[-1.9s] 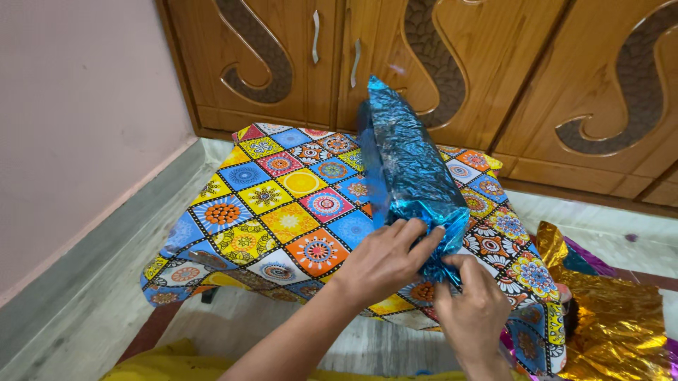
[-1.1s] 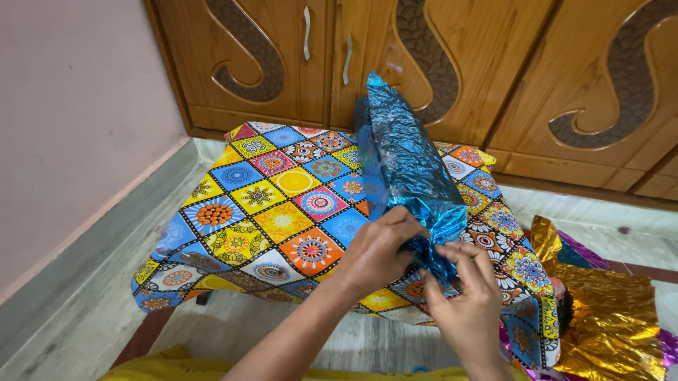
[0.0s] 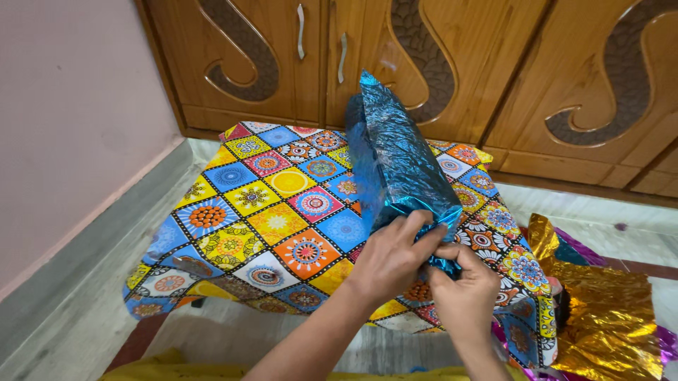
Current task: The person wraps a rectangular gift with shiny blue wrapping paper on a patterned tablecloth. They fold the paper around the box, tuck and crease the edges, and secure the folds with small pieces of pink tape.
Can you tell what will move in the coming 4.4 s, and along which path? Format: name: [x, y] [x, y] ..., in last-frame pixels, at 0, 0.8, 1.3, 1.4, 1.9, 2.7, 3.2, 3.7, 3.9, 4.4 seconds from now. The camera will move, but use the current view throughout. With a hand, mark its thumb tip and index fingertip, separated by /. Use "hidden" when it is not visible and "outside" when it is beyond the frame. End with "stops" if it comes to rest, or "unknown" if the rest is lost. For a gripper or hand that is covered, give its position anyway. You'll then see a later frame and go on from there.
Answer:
gift box wrapped in shiny blue foil: [399, 164] [386, 169] [383, 167] [384, 166] [382, 167] [382, 165] [385, 164] [378, 163] [374, 159] [352, 139]
left hand: [420, 255]/[444, 229] [420, 257]/[456, 223] [438, 246]/[453, 222] [438, 244]/[453, 220] [432, 254]/[461, 225] [437, 243]/[461, 224] [436, 248]/[454, 224] [436, 244]/[448, 221] [437, 244]/[459, 216] [408, 229]/[437, 201]
right hand: [431, 268]/[434, 254] [441, 267]/[449, 256] [457, 269]/[471, 254] [438, 279]/[460, 256] [454, 260]/[457, 255] [456, 261]/[464, 253] [440, 270]/[458, 247] [453, 255]/[455, 246] [451, 248]/[451, 238] [556, 280]/[550, 272]

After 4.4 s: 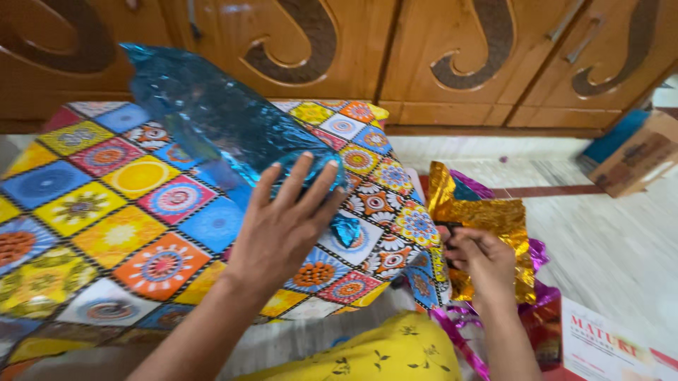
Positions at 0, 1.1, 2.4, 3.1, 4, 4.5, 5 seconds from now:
gift box wrapped in shiny blue foil: [233, 132] [196, 117] [276, 153] [273, 155] [280, 152] [282, 156] [287, 157]
pink foil ribbon strip: hidden [437, 194] [359, 191] [349, 200] [356, 197] [330, 223] [334, 224]
left hand: [313, 222]/[338, 188] [294, 212]/[318, 177] [331, 239]/[349, 216] [334, 243]/[340, 218] [331, 237]/[322, 233] [313, 268]/[308, 267] [355, 264]/[349, 264]
right hand: [464, 241]/[459, 235] [452, 200]/[444, 195] [360, 218]/[355, 210] [363, 251]/[349, 221] [362, 241]/[350, 218] [352, 236]/[340, 215] [345, 230]/[343, 226]

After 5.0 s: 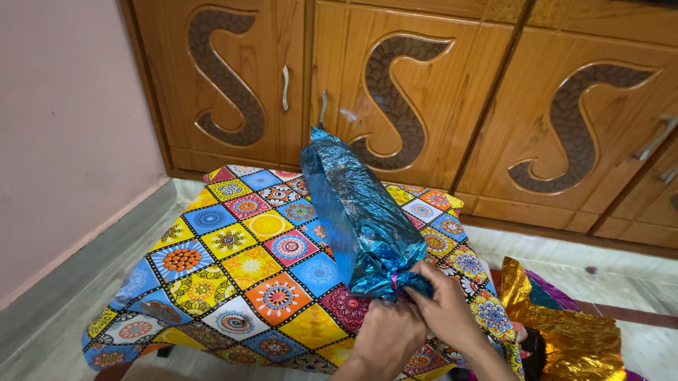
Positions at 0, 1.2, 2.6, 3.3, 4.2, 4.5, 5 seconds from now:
pink foil ribbon strip: [394, 282] [408, 284] [418, 301] [390, 280] [397, 285] [396, 284] [387, 287]
left hand: [409, 326]/[403, 324] [388, 289]/[399, 281] [405, 285]/[406, 281] [391, 273]/[394, 265] [377, 317]/[372, 317] [372, 316]/[367, 318] [385, 341]/[374, 338]
right hand: [404, 289]/[403, 285] [414, 289]/[413, 286] [414, 294]/[415, 291] [405, 303]/[410, 285] [423, 295]/[416, 284] [426, 281]/[425, 277] [405, 297]/[402, 289]

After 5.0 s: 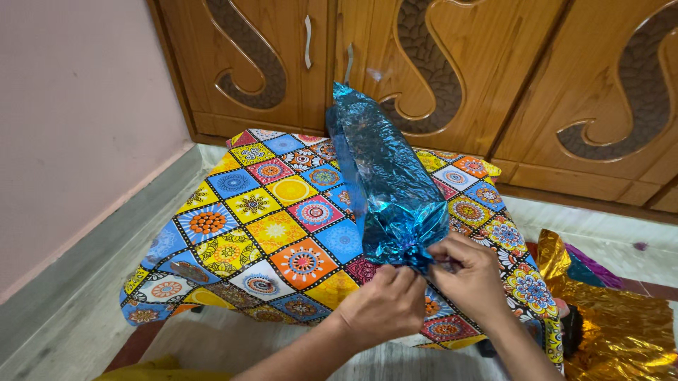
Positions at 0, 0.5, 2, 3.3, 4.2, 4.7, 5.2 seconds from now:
pink foil ribbon strip: [413, 254] [407, 250] [415, 227] [428, 233] [414, 244] [418, 236] [423, 245]
left hand: [410, 308]/[398, 304] [417, 313]/[406, 307] [403, 246]/[400, 246] [409, 249]/[403, 240] [406, 246]/[401, 241] [401, 261]/[411, 250] [405, 254]/[420, 242]
right hand: [432, 265]/[429, 256] [419, 261]/[411, 255] [419, 243]/[424, 239] [425, 246]/[427, 244] [421, 249]/[416, 247] [424, 246]/[430, 224] [430, 260]/[428, 242]

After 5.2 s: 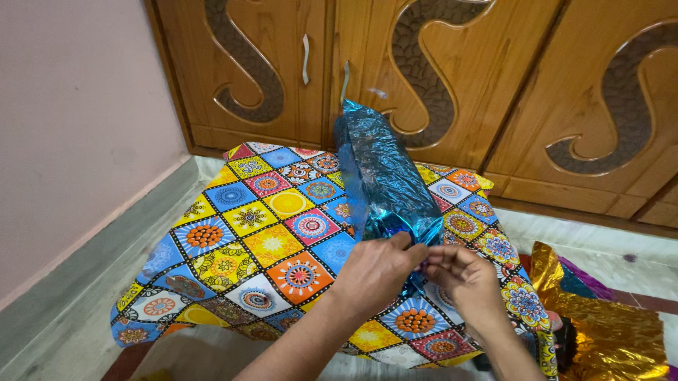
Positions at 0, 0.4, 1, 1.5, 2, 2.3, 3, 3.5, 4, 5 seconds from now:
gift box wrapped in shiny blue foil: [385, 182] [385, 183] [353, 186] [347, 183] [350, 181] [350, 177] [355, 178] [354, 178] [353, 179] [352, 183]
pink foil ribbon strip: [422, 257] [428, 244] [399, 258] [398, 252] [433, 254] [431, 254] [426, 254] [423, 253] [412, 255] [392, 259]
left hand: [404, 267]/[419, 255] [407, 263]/[411, 247] [398, 266]/[395, 258] [388, 251]/[384, 249] [415, 277]/[424, 252] [421, 261]/[425, 246] [415, 262]/[426, 253] [407, 273]/[411, 260] [395, 263]/[392, 255] [388, 260]/[374, 253]
right hand: [429, 272]/[427, 254] [428, 262]/[425, 256] [410, 250]/[409, 246] [412, 257]/[407, 247] [417, 255]/[415, 252] [417, 266]/[414, 256] [417, 261]/[413, 252] [410, 264]/[403, 262] [417, 251]/[409, 250] [431, 244]/[432, 224]

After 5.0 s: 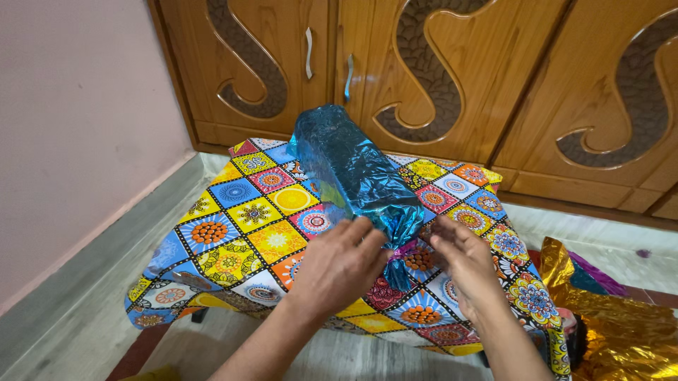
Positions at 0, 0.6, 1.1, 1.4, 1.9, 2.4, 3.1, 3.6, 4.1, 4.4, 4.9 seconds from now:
gift box wrapped in shiny blue foil: [354, 178] [354, 184] [356, 185] [365, 168] [391, 156] [408, 182] [414, 177] [407, 171] [398, 224] stops
left hand: [391, 254]/[377, 247] [342, 189]/[334, 186] [343, 179]/[335, 183] [356, 167]/[328, 174] [389, 174]/[344, 132] [379, 226]/[392, 157] [349, 207]/[389, 158] [390, 166]/[365, 163] [369, 188]/[360, 194] [369, 201]/[341, 193] [388, 236]/[353, 203]
right hand: [435, 238]/[435, 218] [409, 175]/[399, 184] [405, 190]/[402, 192] [409, 197]/[400, 185] [414, 209]/[411, 199] [436, 224]/[467, 153] [449, 222]/[431, 138] [395, 192]/[441, 120] [388, 210]/[422, 172] [425, 210]/[439, 191] [417, 239]/[420, 221]

